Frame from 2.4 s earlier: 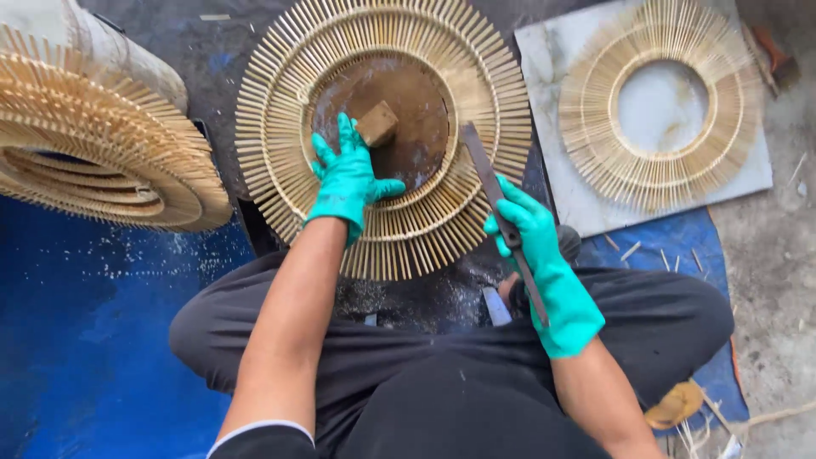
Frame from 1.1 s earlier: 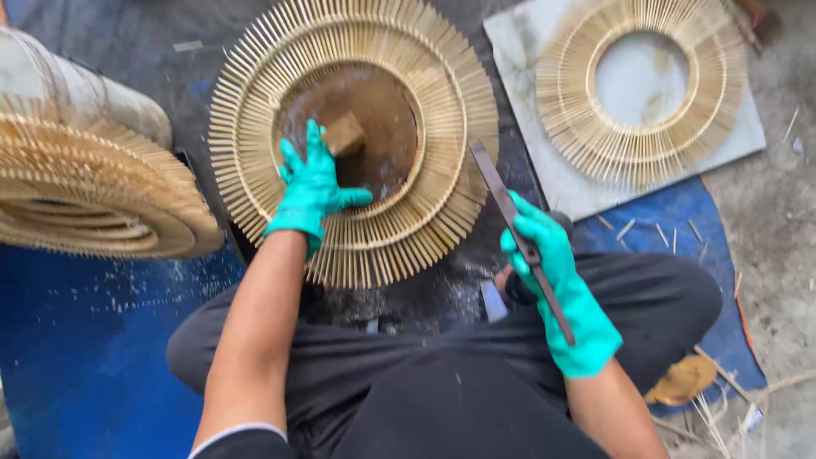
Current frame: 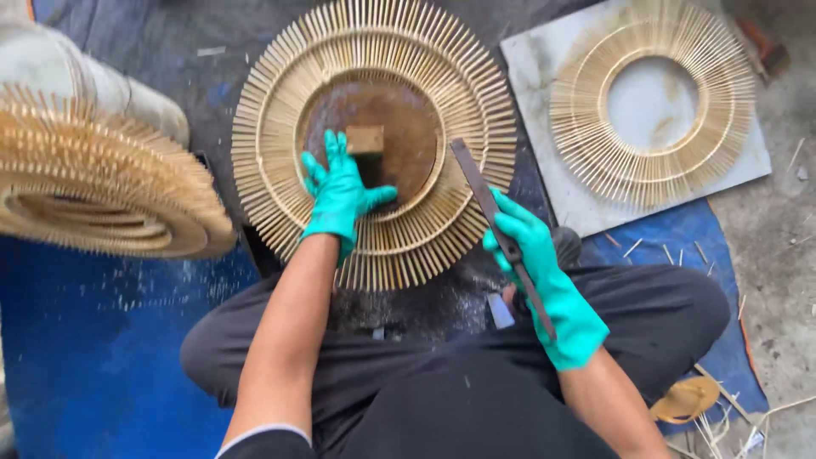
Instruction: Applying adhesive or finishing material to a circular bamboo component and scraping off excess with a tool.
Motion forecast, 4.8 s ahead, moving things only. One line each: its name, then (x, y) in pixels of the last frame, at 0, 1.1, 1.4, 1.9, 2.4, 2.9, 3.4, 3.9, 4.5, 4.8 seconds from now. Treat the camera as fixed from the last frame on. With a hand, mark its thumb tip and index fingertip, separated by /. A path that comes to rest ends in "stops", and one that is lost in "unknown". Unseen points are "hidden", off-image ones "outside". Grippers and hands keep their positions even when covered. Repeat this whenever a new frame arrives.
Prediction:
bamboo sunburst ring frame: (374, 142) (373, 126) (379, 142) (374, 130) (375, 131) (376, 123) (377, 123) (379, 132) (377, 137) (379, 130)
long flat metal blade tool: (505, 238) (531, 260) (510, 243) (527, 252) (533, 281) (530, 267) (608, 227) (564, 248) (543, 250) (538, 268)
round brown turntable with wooden block: (366, 140) (366, 125) (374, 138) (369, 126) (369, 128) (370, 119) (370, 119) (373, 126) stops
left hand: (394, 191)/(336, 128) (367, 197)/(344, 116) (382, 192)/(351, 123) (399, 184)/(341, 121) (410, 175)/(342, 130) (410, 169)/(337, 129) (394, 179)/(351, 122) (400, 177)/(342, 118) stops
right hand: (501, 213)/(496, 187) (533, 244)/(528, 218) (508, 219)/(508, 190) (528, 235)/(526, 209) (526, 255)/(519, 230) (531, 251)/(524, 226) (583, 241)/(601, 196) (490, 221)/(485, 203) (477, 235)/(472, 221) (464, 240)/(459, 223)

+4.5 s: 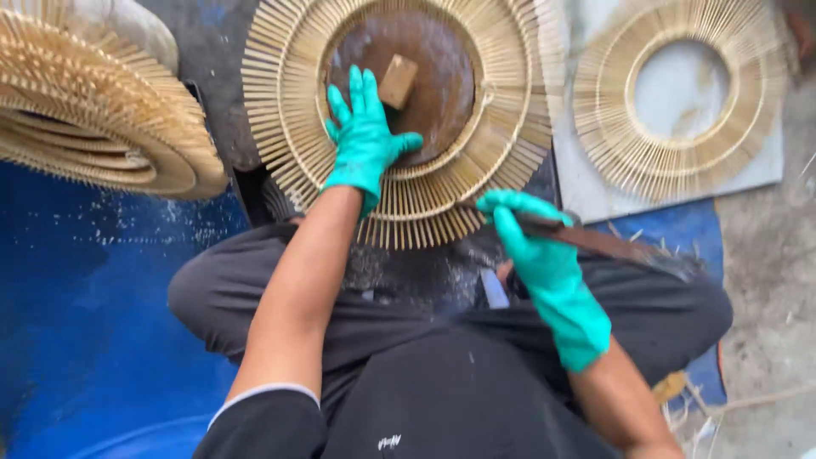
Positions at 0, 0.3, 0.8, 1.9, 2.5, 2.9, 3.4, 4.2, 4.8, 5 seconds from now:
bamboo sunburst ring frame: (400, 92) (404, 84) (409, 90) (402, 73) (398, 90) (399, 86) (405, 85) (409, 85) stops
long flat metal blade tool: (574, 236) (566, 255) (569, 220) (564, 187) (570, 255) (567, 250) (584, 187) (561, 230) (558, 249) (553, 238)
right hand: (504, 212)/(502, 196) (489, 216)/(486, 197) (533, 197)/(538, 170) (552, 208)/(559, 174) (498, 216)/(496, 199) (511, 221)/(508, 202) (566, 187)/(567, 170) (557, 206)/(567, 178) (559, 221)/(558, 196) (557, 218)/(557, 192)

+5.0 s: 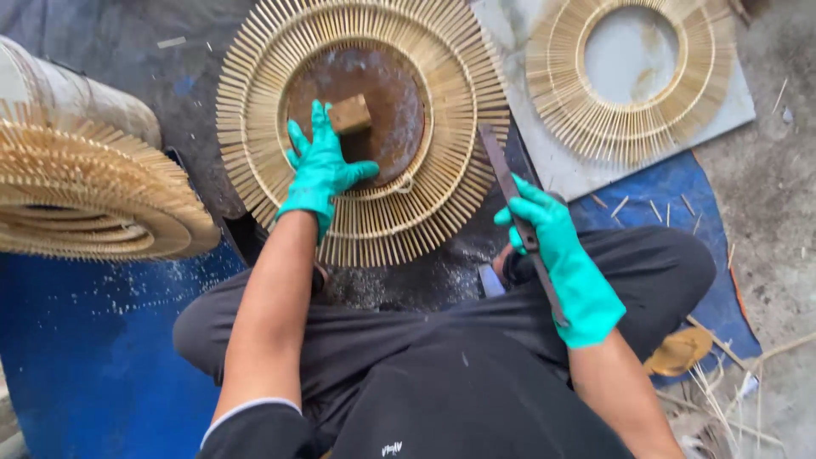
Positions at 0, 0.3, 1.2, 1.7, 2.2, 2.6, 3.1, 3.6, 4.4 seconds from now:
bamboo sunburst ring frame: (361, 119) (358, 116) (361, 124) (362, 124) (364, 127) (362, 126) (364, 130) (364, 135) (355, 138)
long flat metal blade tool: (523, 226) (522, 252) (523, 242) (520, 239) (532, 258) (480, 209) (478, 227) (595, 208) (532, 224)
round brown turntable with wooden block: (352, 115) (350, 115) (353, 120) (356, 122) (356, 125) (354, 124) (356, 128) (358, 131) (350, 132)
left hand: (378, 175)/(317, 105) (382, 167)/(315, 105) (379, 173)/(322, 102) (388, 172)/(322, 114) (386, 172)/(321, 113) (384, 178)/(325, 116) (397, 162)/(327, 127) (381, 176)/(326, 119) (380, 176)/(325, 115)
right hand: (520, 206)/(517, 183) (520, 219)/(518, 194) (521, 219)/(515, 195) (520, 213)/(521, 188) (525, 219)/(518, 197) (475, 187)/(472, 161) (473, 198)/(473, 174) (587, 177)/(588, 145) (467, 193)/(458, 183)

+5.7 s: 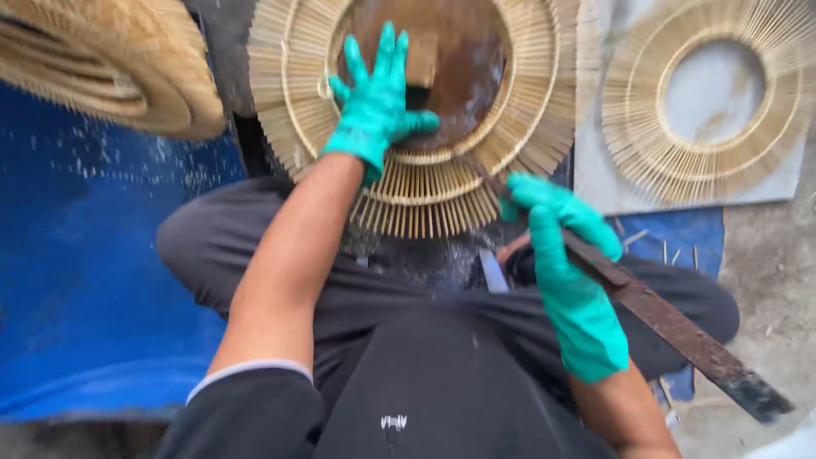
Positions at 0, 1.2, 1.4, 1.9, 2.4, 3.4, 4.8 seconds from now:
long flat metal blade tool: (618, 280) (595, 252) (606, 254) (647, 271) (595, 247) (604, 257) (545, 231)
round brown turntable with wooden block: (420, 61) (411, 79) (413, 74) (409, 60) stops
left hand: (429, 132)/(399, 37) (419, 146)/(400, 48) (416, 150)/(402, 54) (405, 140)/(395, 44) (420, 129)/(383, 35) (416, 132)/(385, 33) (396, 122)/(395, 28)
right hand: (529, 208)/(521, 196) (540, 211)/(533, 196) (547, 209)/(543, 192) (563, 211)/(554, 202) (537, 202)/(534, 187) (543, 205)/(541, 192) (550, 209)/(557, 182)

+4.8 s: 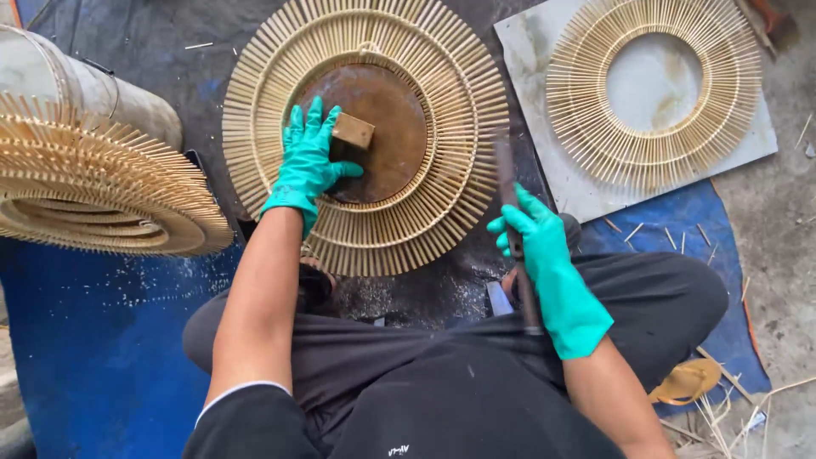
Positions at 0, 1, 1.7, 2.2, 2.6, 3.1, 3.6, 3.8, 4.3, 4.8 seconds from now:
bamboo sunburst ring frame: (363, 131) (366, 137) (372, 132) (369, 132) (373, 137) (377, 134) (369, 135) (371, 135) (377, 143) (378, 147)
long flat metal blade tool: (515, 236) (524, 255) (482, 218) (531, 239) (525, 247) (489, 221) (524, 257) (514, 255) (518, 274) (490, 247)
round brown turntable with wooden block: (354, 131) (359, 133) (363, 128) (362, 128) (363, 132) (368, 132) (362, 131) (363, 131) (368, 140) (368, 144)
left hand: (359, 182)/(335, 112) (363, 180)/(339, 112) (389, 176)/(338, 116) (381, 177)/(336, 109) (378, 181)/(342, 109) (395, 183)/(338, 121) (393, 179)/(332, 123) (391, 183)/(332, 122) (381, 192)/(343, 126) (393, 202)/(337, 133)
right hand: (509, 215)/(512, 189) (515, 227)/(519, 203) (479, 193)/(480, 172) (521, 208)/(520, 189) (522, 217)/(517, 199) (478, 194)/(474, 176) (517, 226)/(513, 210) (514, 230)/(509, 213) (515, 242)/(512, 222) (480, 217)/(478, 199)

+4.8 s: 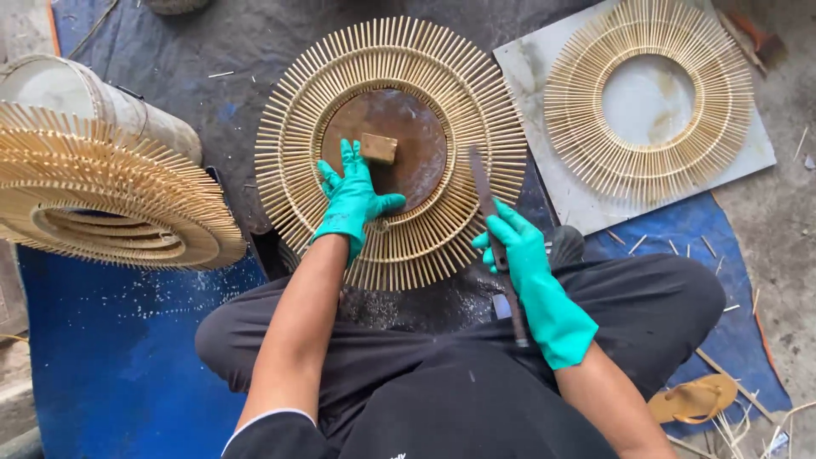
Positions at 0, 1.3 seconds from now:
long flat metal blade tool: (497, 246) (746, 275)
left hand: (403, 204)/(350, 139) (381, 197)/(348, 146)
right hand: (488, 217)/(486, 200) (737, 268)/(751, 247)

